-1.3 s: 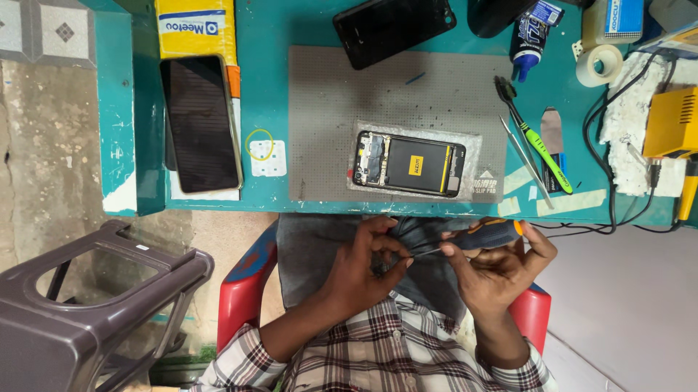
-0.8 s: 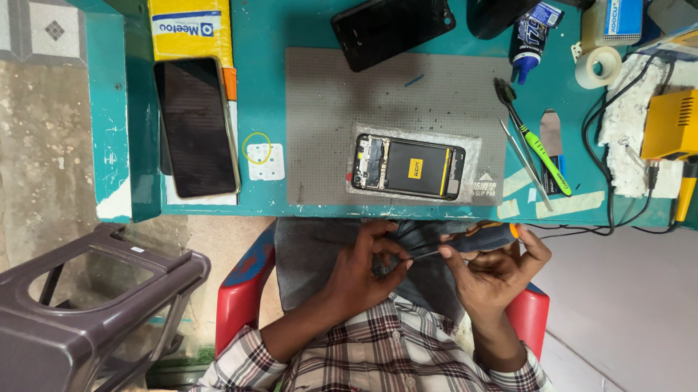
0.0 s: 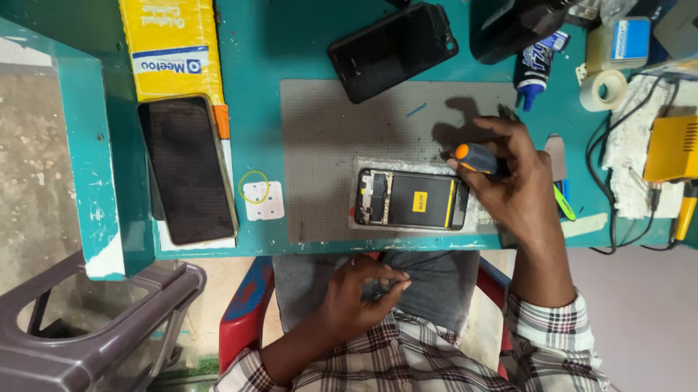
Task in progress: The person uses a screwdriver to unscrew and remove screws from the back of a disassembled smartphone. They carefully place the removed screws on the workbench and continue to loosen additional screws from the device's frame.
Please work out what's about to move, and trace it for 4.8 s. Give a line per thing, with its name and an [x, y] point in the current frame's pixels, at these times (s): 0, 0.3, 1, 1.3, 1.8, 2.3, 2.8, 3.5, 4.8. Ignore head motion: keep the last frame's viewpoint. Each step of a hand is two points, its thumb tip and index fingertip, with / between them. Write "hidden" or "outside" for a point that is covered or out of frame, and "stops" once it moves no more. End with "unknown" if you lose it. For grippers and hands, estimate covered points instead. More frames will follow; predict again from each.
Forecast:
gray and orange screwdriver: [478, 159] [458, 165] [540, 159] [540, 159] [539, 164] [538, 188] [464, 276] [507, 300] [510, 317]
left hand: [405, 288]/[389, 273] [398, 263]/[375, 251] [391, 146]/[377, 99] [392, 143]/[382, 100] [396, 144]/[389, 93] [387, 144]/[386, 134] [418, 265]/[424, 260] [409, 293]/[409, 288] [413, 306]/[411, 304]
right hand: [453, 164]/[477, 121] [446, 167]/[458, 137] [509, 162]/[538, 128] [500, 161]/[538, 131] [492, 159]/[539, 138] [496, 179]/[540, 170] [437, 266]/[479, 262] [492, 310]/[569, 284] [488, 312]/[584, 323]

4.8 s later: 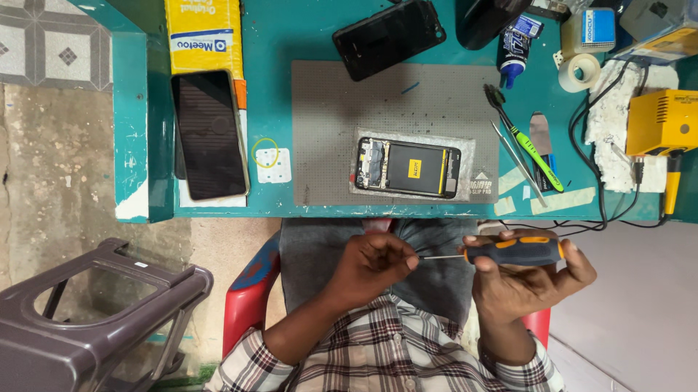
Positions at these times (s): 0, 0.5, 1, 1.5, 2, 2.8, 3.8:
gray and orange screwdriver: [502, 253] [452, 202] [414, 185] stops
left hand: [414, 264]/[412, 262] [384, 214]/[384, 199] [375, 210]/[382, 179] [372, 209]/[381, 176] [369, 208]/[380, 177] [365, 207]/[378, 176] [356, 207]/[363, 178]
right hand: [482, 253]/[567, 245] [424, 209]/[494, 197] [401, 191]/[434, 183] [398, 190]/[432, 180] [397, 190]/[431, 180] [397, 193]/[427, 182] [397, 200]/[431, 171]

